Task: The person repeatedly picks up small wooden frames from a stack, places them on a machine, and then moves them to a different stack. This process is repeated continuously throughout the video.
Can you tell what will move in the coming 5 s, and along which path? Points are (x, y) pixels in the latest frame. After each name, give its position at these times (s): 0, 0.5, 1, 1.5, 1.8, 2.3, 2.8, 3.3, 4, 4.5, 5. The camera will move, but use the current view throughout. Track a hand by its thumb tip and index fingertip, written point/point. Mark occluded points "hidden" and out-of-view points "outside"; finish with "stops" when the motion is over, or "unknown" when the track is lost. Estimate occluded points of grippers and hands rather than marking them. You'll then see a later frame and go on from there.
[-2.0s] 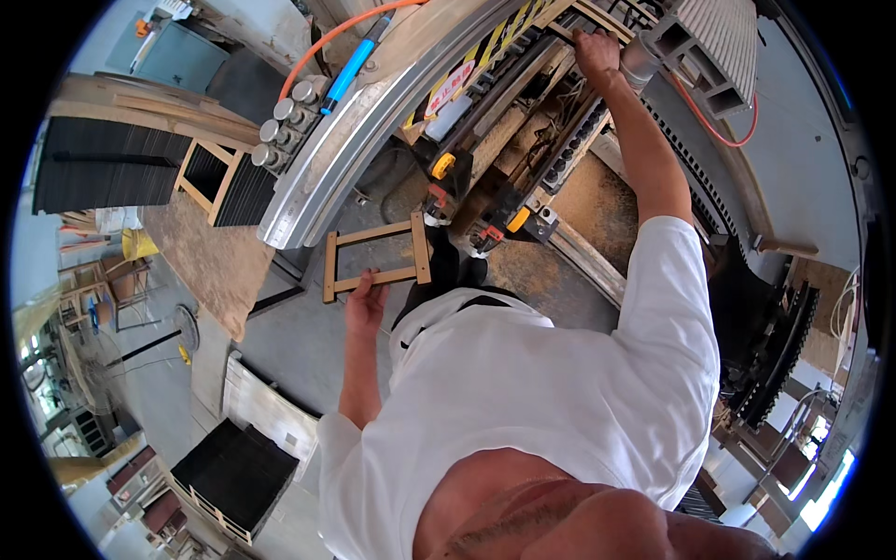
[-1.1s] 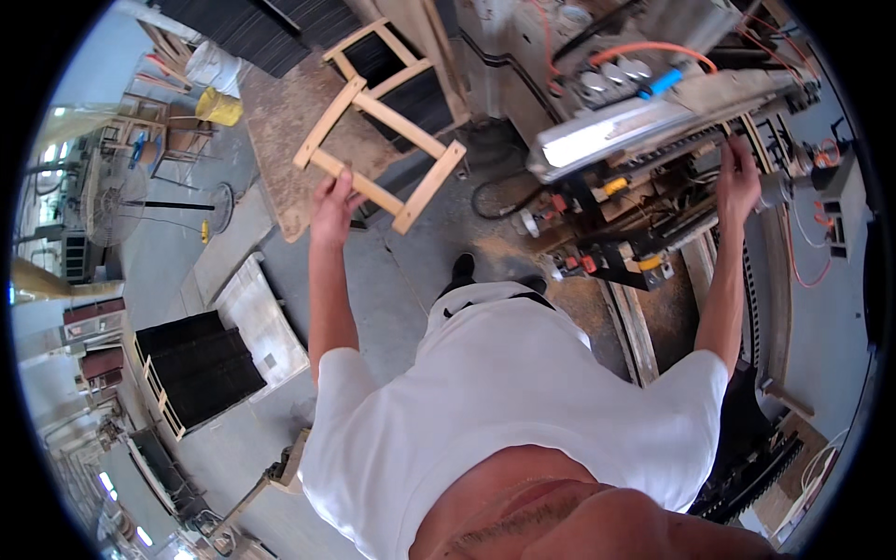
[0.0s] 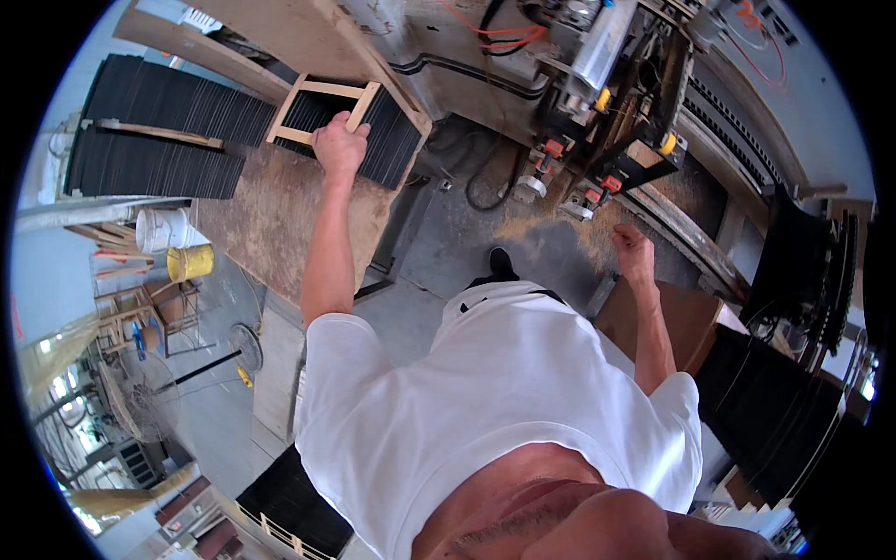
small wooden frame: (675, 14) (675, 14) (675, 14) (675, 14) (669, 8) (662, 106) (609, 167) (533, 195) (503, 213) (331, 175) (321, 113)
small wooden frame: hidden (810, 461) (813, 449) (852, 350) (811, 221) (677, 52) (657, 9) outside (654, 5) (664, 3) (676, 11)
left hand: (367, 127)/(350, 115) (463, 157)/(453, 142) (640, 159)/(635, 148) (659, 21)/(652, 29) (658, 14)/(655, 23) (627, 135)/(627, 128) (585, 202)/(580, 193) (524, 220)/(517, 215) (500, 234)/(488, 232) (320, 209)/(321, 205) (308, 130)/(307, 147)
right hand: (616, 235)/(617, 229) (793, 377)/(807, 375) (809, 454)/(816, 452) (825, 394)/(835, 383) (798, 262)/(804, 250) (674, 73)/(668, 63) (652, 30)/(649, 24) (653, 16)/(649, 12) (650, 11)/(651, 11) (659, 1)/outside (661, 139)/(661, 134)

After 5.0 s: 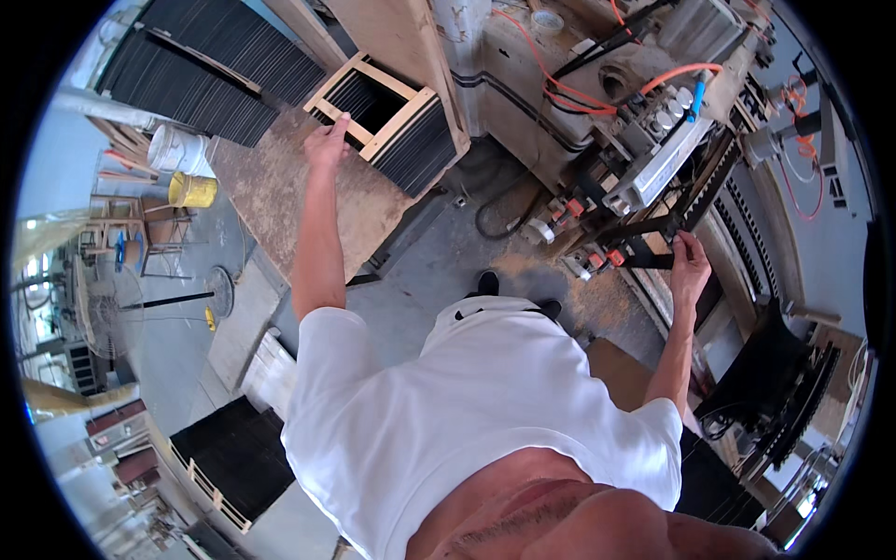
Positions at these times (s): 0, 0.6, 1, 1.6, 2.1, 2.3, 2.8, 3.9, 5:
small wooden frame: (742, 119) (742, 119) (742, 119) (742, 119) (742, 119) (735, 126) (680, 223) (540, 260) (389, 212)
small wooden frame: (726, 547) (726, 547) (726, 547) (729, 547) (792, 451) (790, 348) (711, 146) (716, 92) (730, 109)
left hand: (350, 117)/(343, 132) (410, 122)/(397, 101) (444, 124)/(420, 104) (701, 179)/(698, 175) (711, 95)/(697, 100) (712, 111)/(712, 115) (630, 231)/(631, 224) (525, 273)/(518, 267) (362, 244)/(365, 239)
right hand: (679, 239)/(680, 233) (664, 323)/(666, 318) (718, 443)/(730, 440) (720, 548)/(728, 546) (764, 477)/(777, 469) (775, 368)/(784, 362) (702, 156)/(703, 149) (713, 107)/(709, 101) (733, 121)/(732, 111)

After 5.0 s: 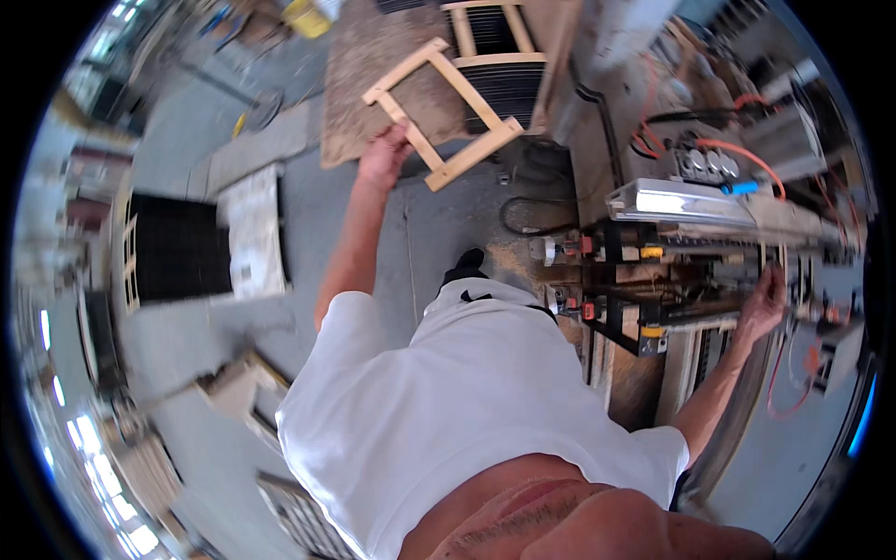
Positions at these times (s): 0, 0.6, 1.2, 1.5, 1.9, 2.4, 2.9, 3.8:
small wooden frame: (442, 113) (490, 36) stops
small wooden frame: (773, 269) (776, 284) (776, 284) (776, 284) (776, 284) (776, 284) (746, 297) (634, 313)
small wooden frame: outside outside outside outside outside outside (717, 418) (772, 272)
left hand: (403, 122)/(408, 122) (468, 27)/(456, 23) (501, 66)/(506, 44) (528, 103)/(528, 90) (635, 304)/(640, 298) (755, 267)/(742, 259) (729, 283)/(727, 285) (571, 296)/(576, 291)
right hand: (768, 272)/(773, 264) (611, 322)/(618, 320) (586, 384)/(593, 382) (562, 559)/outside outside outside (690, 424)/(700, 422) (750, 277)/(752, 269)

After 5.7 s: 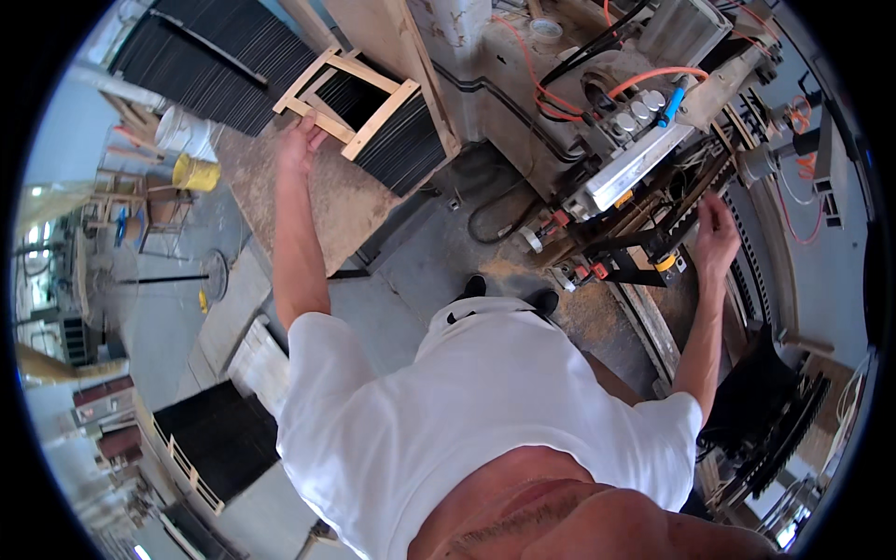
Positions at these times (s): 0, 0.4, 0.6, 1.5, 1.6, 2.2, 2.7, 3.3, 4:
small wooden frame: (344, 101) (362, 92) (358, 93) (368, 92) stops
small wooden frame: (736, 137) (736, 137) (736, 137) (736, 137) (736, 137) (736, 137) (722, 160) (620, 262) (512, 266)
small wooden frame: outside outside outside outside outside (734, 497) (753, 313) (708, 156) (723, 120)
left hand: (314, 112)/(319, 112) (386, 114)/(366, 95) (402, 115)/(388, 98) (611, 274)/(613, 263) (642, 259)/(644, 248) (716, 139)/(705, 144) (710, 154)/(706, 156) (566, 266)/(567, 259) (484, 279)/(483, 276)
right hand: (706, 204)/(709, 196) (650, 285)/(654, 280) (637, 306)/(641, 301) outside outside (714, 513)/(730, 507) (748, 332)/(756, 324) (699, 169)/(694, 156) (718, 135)/(714, 126)

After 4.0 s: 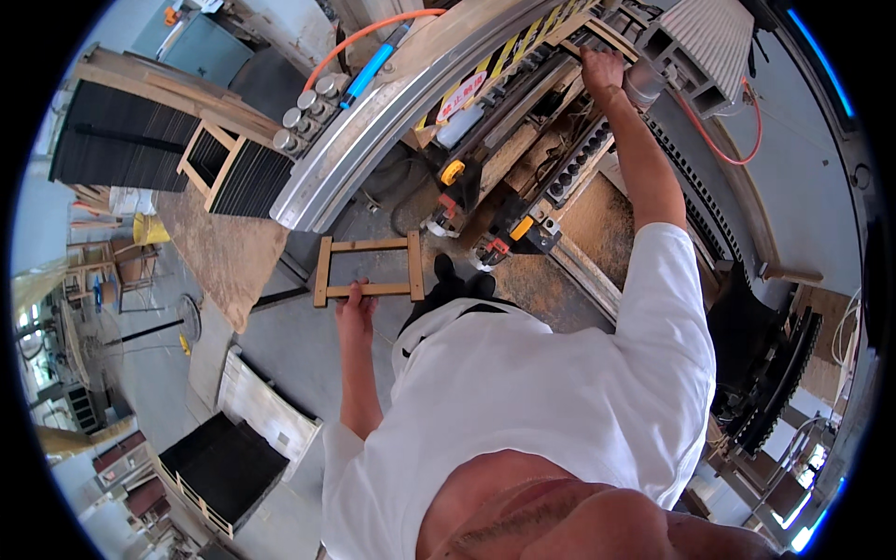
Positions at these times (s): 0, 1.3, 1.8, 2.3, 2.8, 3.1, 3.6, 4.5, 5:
small wooden frame: (368, 269) (204, 174) (201, 160) stops
small wooden frame: (595, 42) (601, 51) (601, 51) (601, 51) (601, 51) (601, 51) (601, 51) (470, 220) (390, 258)
small wooden frame: (637, 555) (637, 555) (637, 555) (637, 555) (637, 555) (633, 554) (675, 495) (572, 99) (591, 48)
left hand: (354, 286)/(357, 282) (177, 194)/(185, 190) (217, 171)/(210, 165) (241, 173)/(226, 151) (242, 179)/(228, 167) (434, 238)/(438, 225) (586, 68)/(579, 75) (440, 238)/(448, 227) (372, 285)/(377, 274)
right hand: (590, 59)/(583, 51) (524, 131)/(527, 117) (490, 249)/(496, 241) (502, 319)/(507, 312) (592, 522)/(606, 527) outside (620, 527)/(636, 525) (562, 117)/(557, 103) (586, 73)/(580, 62)

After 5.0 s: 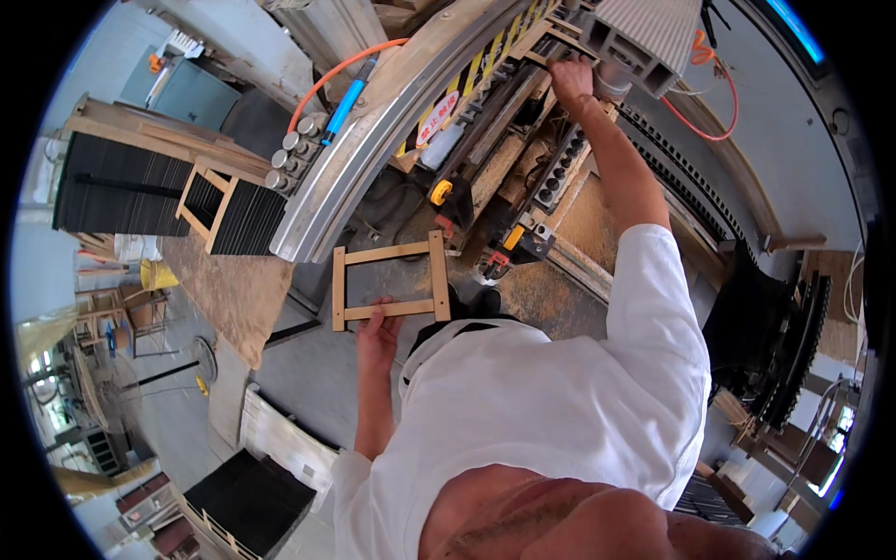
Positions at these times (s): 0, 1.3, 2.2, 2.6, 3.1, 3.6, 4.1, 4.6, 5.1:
small wooden frame: (391, 281) (231, 287) (201, 204) stops
small wooden frame: (560, 50) (563, 47) (570, 54) (570, 54) (570, 54) (570, 54) (574, 76) (476, 221) (392, 281)
small wooden frame: (668, 552) (668, 552) (668, 552) (668, 552) (659, 545) (671, 540) (685, 340) (552, 115) (555, 49)
left hand: (377, 309)/(380, 298) (221, 321)/(226, 313) (233, 215)/(215, 200) (226, 212)/(204, 199) (448, 258)/(451, 244) (543, 81)/(542, 89) (548, 60)/(553, 74) (450, 240)/(458, 228) (382, 306)/(384, 298)
right hand: (559, 76)/(551, 66) (525, 55)/(526, 46) (516, 296)/(521, 288) (563, 390)/(570, 382) (635, 557)/(653, 556) (638, 557)/(655, 555) (654, 372)/(668, 359) (537, 136)/(534, 124) (549, 76)/(545, 66)

